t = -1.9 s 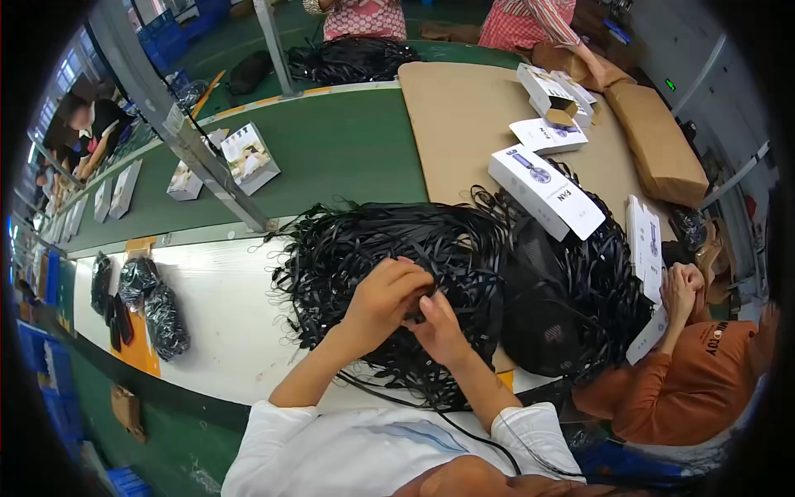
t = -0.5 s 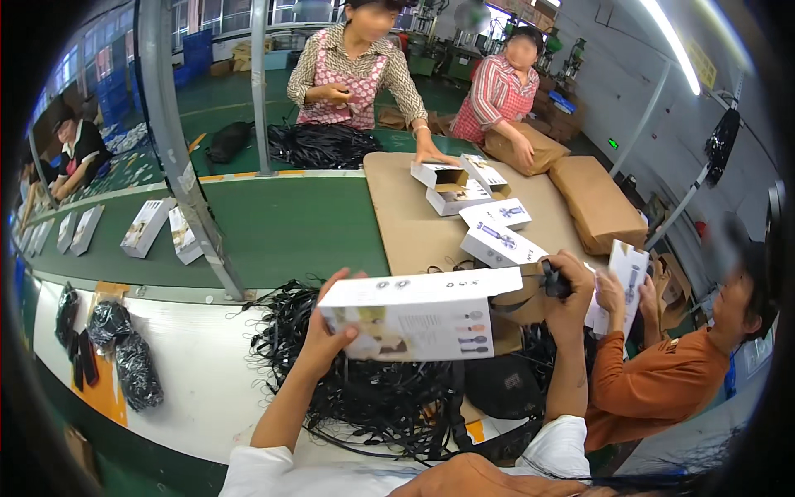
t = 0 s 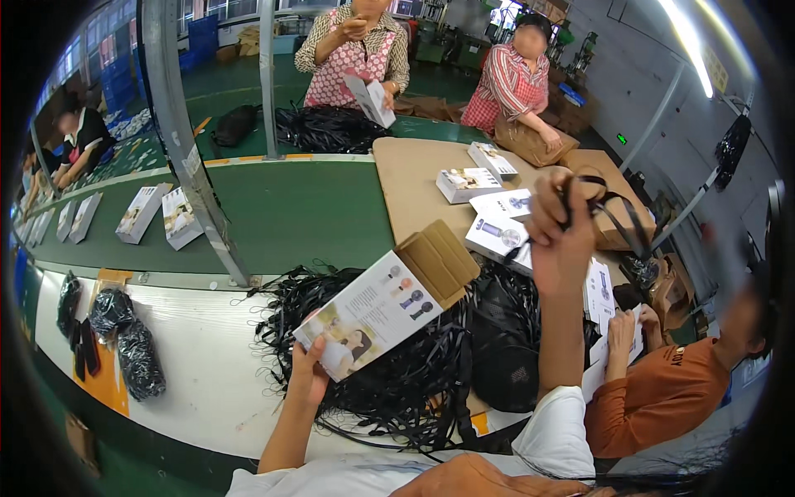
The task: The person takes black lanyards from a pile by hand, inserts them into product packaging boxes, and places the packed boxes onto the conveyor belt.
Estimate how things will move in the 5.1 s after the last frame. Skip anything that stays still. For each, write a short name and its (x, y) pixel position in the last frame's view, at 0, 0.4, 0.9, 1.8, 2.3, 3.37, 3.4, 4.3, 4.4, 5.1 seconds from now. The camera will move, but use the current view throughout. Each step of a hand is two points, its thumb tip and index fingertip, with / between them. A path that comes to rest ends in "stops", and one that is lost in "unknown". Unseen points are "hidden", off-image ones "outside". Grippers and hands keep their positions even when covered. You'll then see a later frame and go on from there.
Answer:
white fan box: (379, 308) (377, 314) (374, 321) (307, 204) (168, 221) stops
white fan box: (501, 240) (501, 240) (501, 240) (501, 240) (501, 240) (501, 240) (501, 240) (437, 254) (444, 255) (425, 255)
black lanyard: (590, 205) (440, 266) hidden hidden hidden hidden hidden hidden hidden hidden
black lanyard: hidden hidden hidden (436, 357) (497, 298) (454, 305) (449, 308) (492, 271) (489, 273) (560, 271)
left hand: (322, 339)/(322, 319) (329, 349)/(327, 327) (324, 351)/(324, 321) (292, 221)/(299, 218) (451, 330)/(473, 324) (417, 340)/(412, 311) (423, 347)/(418, 319) (398, 313)/(398, 282) (396, 296)/(404, 259) (368, 277)/(360, 225)
right hand: (580, 179)/(558, 186) (474, 264)/(475, 264) (476, 261)/(462, 230) (439, 366)/(440, 357) (568, 260)/(546, 257) (496, 277)/(479, 292) (483, 274)/(469, 291) (480, 271)/(494, 268) (477, 273)/(491, 271) (575, 259)/(554, 249)

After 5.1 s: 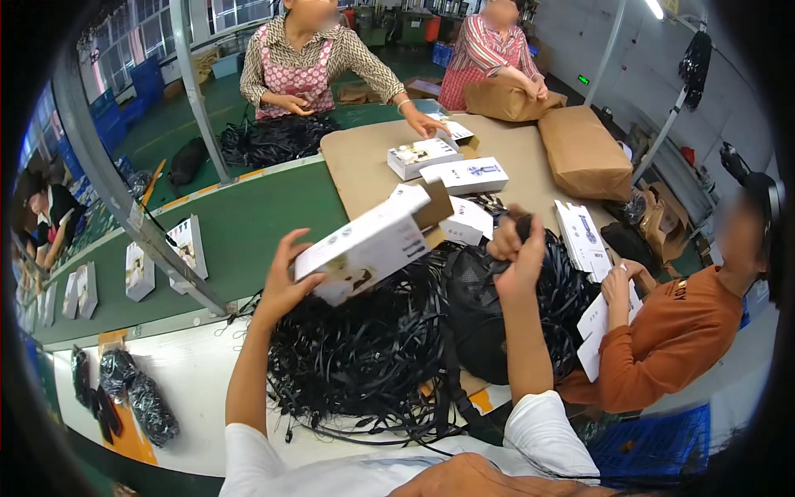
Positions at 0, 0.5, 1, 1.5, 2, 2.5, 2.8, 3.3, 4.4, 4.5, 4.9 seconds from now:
white fan box: (366, 246) (362, 322) (348, 298) (240, 225) (140, 262) stops
white fan box: (462, 220) (462, 220) (462, 220) (462, 220) (462, 220) (462, 220) (462, 220) (449, 210) (378, 331) (381, 340) (377, 357)
black lanyard: (522, 229) (399, 262) hidden hidden hidden hidden hidden hidden hidden hidden hidden
black lanyard: hidden hidden hidden (396, 331) (406, 312) (350, 295) (445, 269) (492, 288) (521, 254) (429, 275) (394, 340)
left hand: (325, 280)/(306, 231) (317, 367)/(307, 329) (306, 351)/(294, 310) (235, 248)/(220, 240) (400, 324)/(424, 296) (285, 277)/(308, 262) (344, 283)/(348, 257) (417, 255)/(418, 212) (335, 362)/(325, 317) (336, 373)/(327, 326) (347, 391)/(338, 343)
right hand: (536, 212)/(509, 207) (400, 263)/(400, 254) (427, 254)/(411, 240) (398, 335)/(397, 327) (485, 257)/(442, 274) (372, 363)/(346, 266) (443, 289)/(428, 269) (501, 281)/(495, 288) (546, 234)/(519, 252) (427, 284)/(427, 283) (428, 362)/(403, 355)

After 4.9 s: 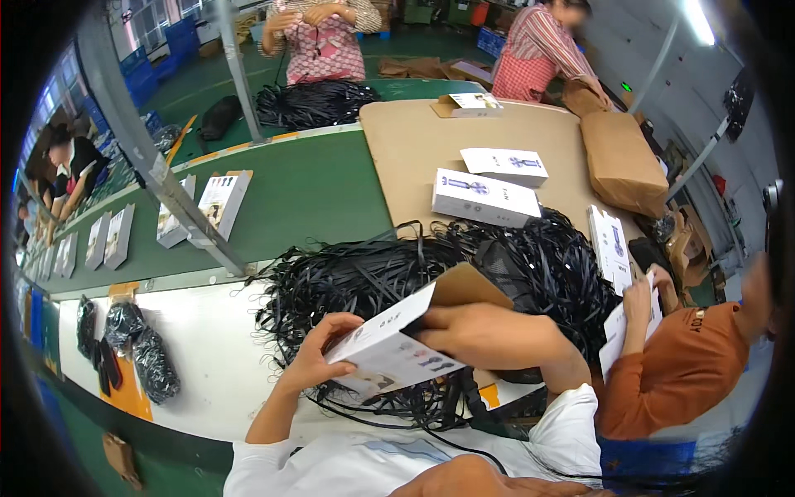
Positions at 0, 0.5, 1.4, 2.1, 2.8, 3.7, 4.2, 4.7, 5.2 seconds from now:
white fan box: (397, 342) (306, 226) (147, 238) stops
white fan box: (484, 199) (484, 199) (484, 199) (484, 199) (484, 199) (415, 201) (390, 327) (386, 338) (356, 255)
black lanyard: hidden hidden (470, 315) (439, 309) (508, 276) (492, 305) (444, 286) hidden hidden
left hand: (360, 372)/(356, 321) (279, 239)/(282, 236) (438, 325)/(465, 306) (435, 295)/(459, 276) (456, 259)/(462, 239) (374, 250)/(360, 189) (335, 365)/(365, 328) (342, 354)/(382, 325) (336, 324)/(320, 287)
right hand: (448, 353)/(424, 343) (420, 331)/(415, 307) (545, 273)/(523, 277) (404, 324)/(403, 284) (520, 269)/(514, 290) (503, 294)/(482, 305) (472, 299)/(477, 296) (456, 339)/(464, 211) (387, 311)/(398, 256)

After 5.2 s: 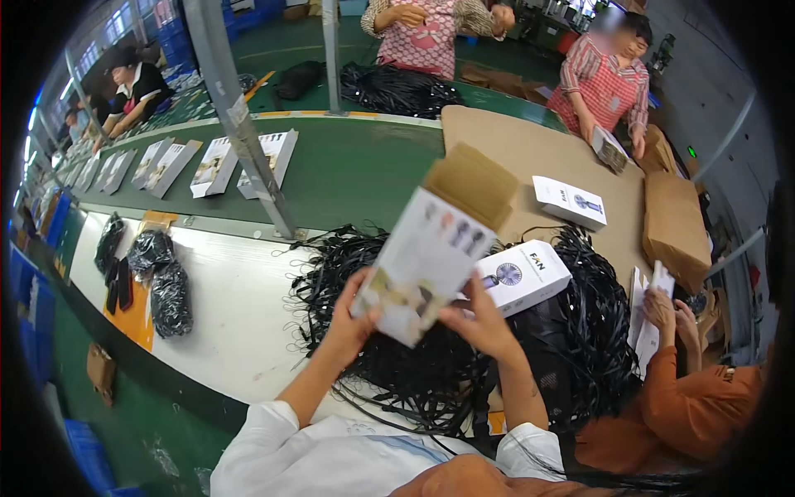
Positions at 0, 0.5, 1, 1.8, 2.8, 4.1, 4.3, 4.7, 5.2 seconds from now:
white fan box: (429, 251) (333, 162) (249, 162) stops
white fan box: (522, 276) (522, 276) (522, 276) (522, 276) (522, 276) (493, 290) (489, 274) (453, 318) (444, 307)
black lanyard: hidden (435, 339) (508, 336) (469, 296) (492, 341) (490, 339) (552, 333) (594, 300) (490, 323)
left hand: (382, 312)/(373, 271) (331, 197)/(310, 178) (474, 332)/(488, 332) (432, 247)/(445, 226) (488, 342)/(523, 332) (468, 308)/(460, 260) (432, 307)/(449, 274) (430, 364)/(451, 334) (414, 342)/(434, 286)
right hand: (436, 313)/(459, 262) (437, 352)/(436, 348) (631, 336)/(620, 315) (471, 343)/(474, 344) (422, 369)/(422, 338) (495, 334)/(495, 343) (551, 328)/(548, 312) (605, 298)/(587, 307) (497, 333)/(498, 320)

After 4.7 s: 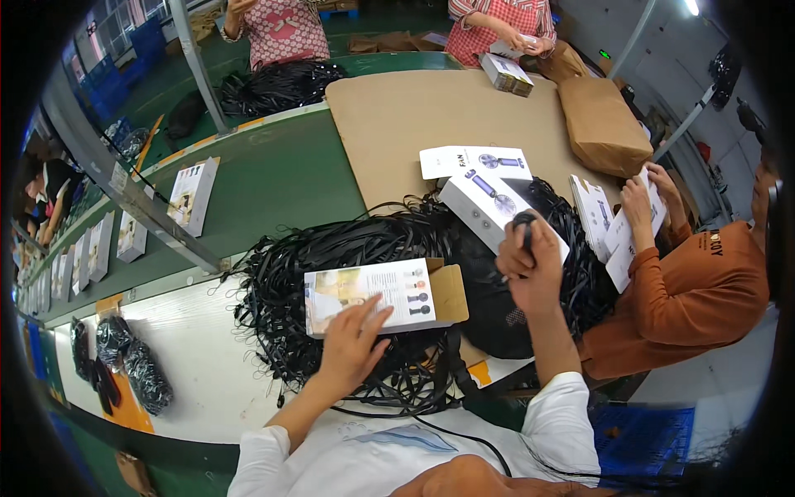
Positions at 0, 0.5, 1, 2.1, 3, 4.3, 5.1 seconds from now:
white fan box: (379, 296) (370, 283) (358, 276) (160, 198) stops
black lanyard: (523, 229) (433, 282) hidden hidden hidden hidden hidden
black lanyard: hidden hidden hidden (404, 304) (379, 281) (408, 286) (427, 273)
left hand: (384, 345)/(390, 310) (364, 327)/(359, 267) (365, 322)/(338, 280) (240, 204)/(239, 206) (353, 266)/(356, 246) (379, 301)/(391, 268) (394, 291)/(399, 273)
right hand: (535, 223)/(518, 239) (445, 290)/(440, 277) (417, 284)/(413, 264) (405, 313)/(403, 303) (413, 279)/(419, 273) (460, 348)/(427, 213) (460, 251)/(450, 279)

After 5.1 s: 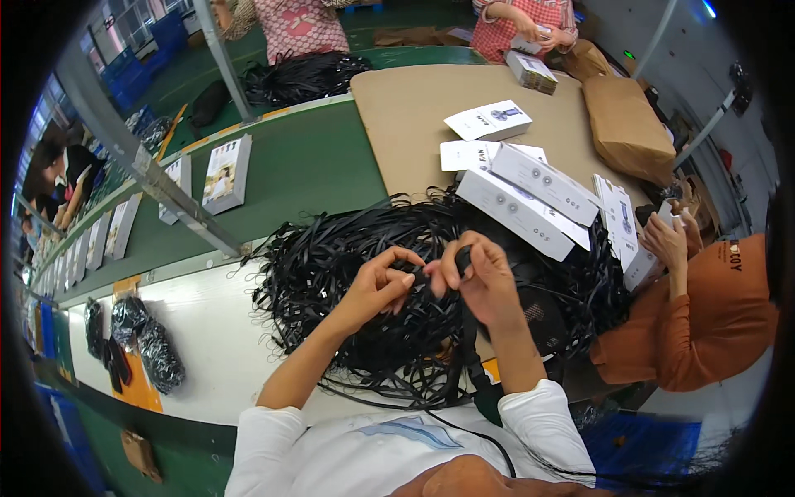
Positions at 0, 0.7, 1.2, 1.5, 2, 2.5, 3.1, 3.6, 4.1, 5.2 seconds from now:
white fan box: (515, 214) (520, 214) (530, 206) (491, 211) (425, 261) (417, 251) (417, 284) (331, 207) (297, 145) (241, 161)
black lanyard: (447, 263) (577, 231) (603, 226) (657, 234) (457, 242) (429, 225) (436, 249) hidden hidden hidden
black lanyard: hidden hidden hidden hidden hidden hidden hidden hidden (444, 323) (454, 273)
left hand: (413, 281)/(419, 263) (483, 239)/(518, 200) (458, 202)/(486, 178) (419, 247)/(424, 189) (365, 329)/(358, 271) (365, 330)/(361, 277) (372, 341)/(366, 288) (301, 266)/(298, 250) (275, 177)/(275, 175) (430, 285)/(467, 245)
right hand: (481, 242)/(470, 270) (587, 224)/(571, 229) (628, 218)/(598, 227) (676, 227)/(659, 236) (519, 238)/(508, 221) (409, 336)/(385, 327) (462, 259)/(450, 251) (428, 304)/(421, 281) (439, 326)/(445, 320) (438, 341)/(385, 249)

